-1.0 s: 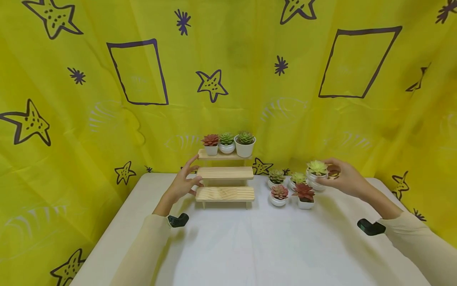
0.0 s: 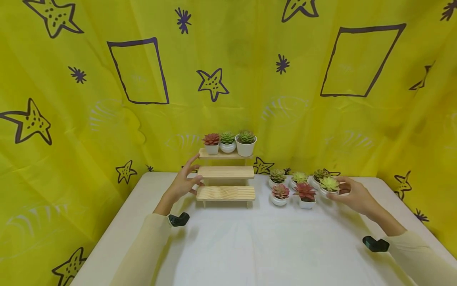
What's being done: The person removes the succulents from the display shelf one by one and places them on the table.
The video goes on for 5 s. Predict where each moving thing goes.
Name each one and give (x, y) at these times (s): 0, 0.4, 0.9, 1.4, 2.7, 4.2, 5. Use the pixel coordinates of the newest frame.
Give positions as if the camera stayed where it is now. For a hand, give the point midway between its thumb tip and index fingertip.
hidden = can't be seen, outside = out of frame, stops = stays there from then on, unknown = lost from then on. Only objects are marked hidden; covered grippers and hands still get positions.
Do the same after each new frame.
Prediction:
right hand: (334, 188) (335, 192) (334, 194) (334, 195) (337, 190) (307, 154) (274, 146)

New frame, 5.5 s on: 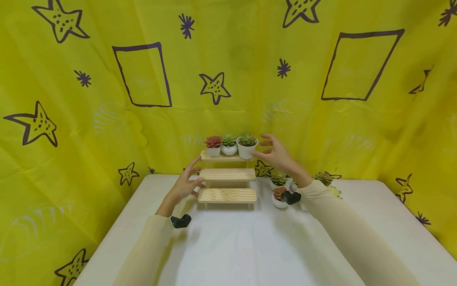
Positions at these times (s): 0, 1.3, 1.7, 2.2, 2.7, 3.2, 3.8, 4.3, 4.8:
dark green succulent in large white pot: (247, 146) (247, 147) (247, 147) (248, 147) (249, 147) (253, 155) (265, 170) (280, 188) (287, 203)
right hand: (261, 144) (253, 142) (253, 142) (254, 142) (255, 143) (258, 153) (272, 169) (286, 186) (293, 202)

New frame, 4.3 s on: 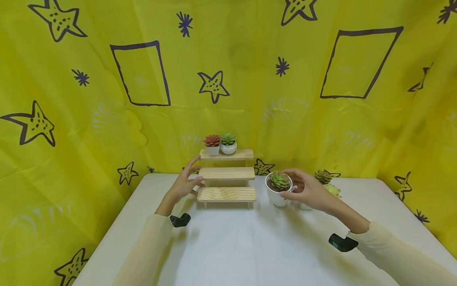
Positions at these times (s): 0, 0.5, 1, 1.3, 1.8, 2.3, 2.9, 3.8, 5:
dark green succulent in large white pot: (278, 187) (286, 202) (285, 215) (285, 218) stops
right hand: (285, 184) (292, 200) (292, 213) (292, 216) (294, 217) (294, 217) (294, 216) (296, 201) (258, 163)

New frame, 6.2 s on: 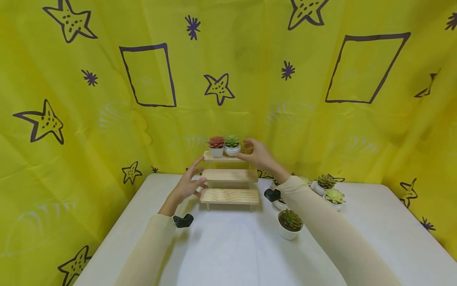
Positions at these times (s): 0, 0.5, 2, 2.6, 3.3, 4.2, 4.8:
bright green succulent in round white pot: (232, 145) (232, 145) (233, 145) (237, 141) (248, 149) (289, 174) (306, 189)
right hand: (243, 148) (236, 150) (237, 149) (241, 144) (252, 151) (295, 175) (313, 190)

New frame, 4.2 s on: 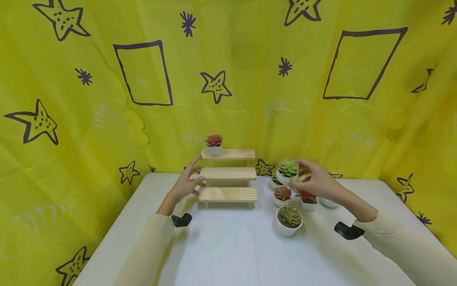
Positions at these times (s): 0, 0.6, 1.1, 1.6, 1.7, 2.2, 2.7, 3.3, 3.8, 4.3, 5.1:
bright green succulent in round white pot: (287, 172) (304, 186) (314, 200) (316, 212) (316, 214) (317, 218) stops
right hand: (293, 173) (311, 187) (321, 201) (323, 213) (322, 215) (322, 219) (323, 220) (324, 220) (326, 213) (328, 199) (307, 179)

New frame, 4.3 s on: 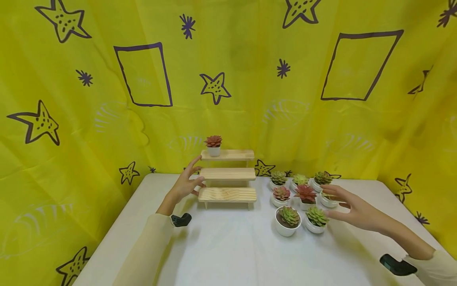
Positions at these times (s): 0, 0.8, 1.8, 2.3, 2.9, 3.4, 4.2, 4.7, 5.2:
right hand: (326, 199) (305, 179) (252, 157) (237, 151) (224, 145) (218, 146) (217, 146) (219, 147) (221, 144)

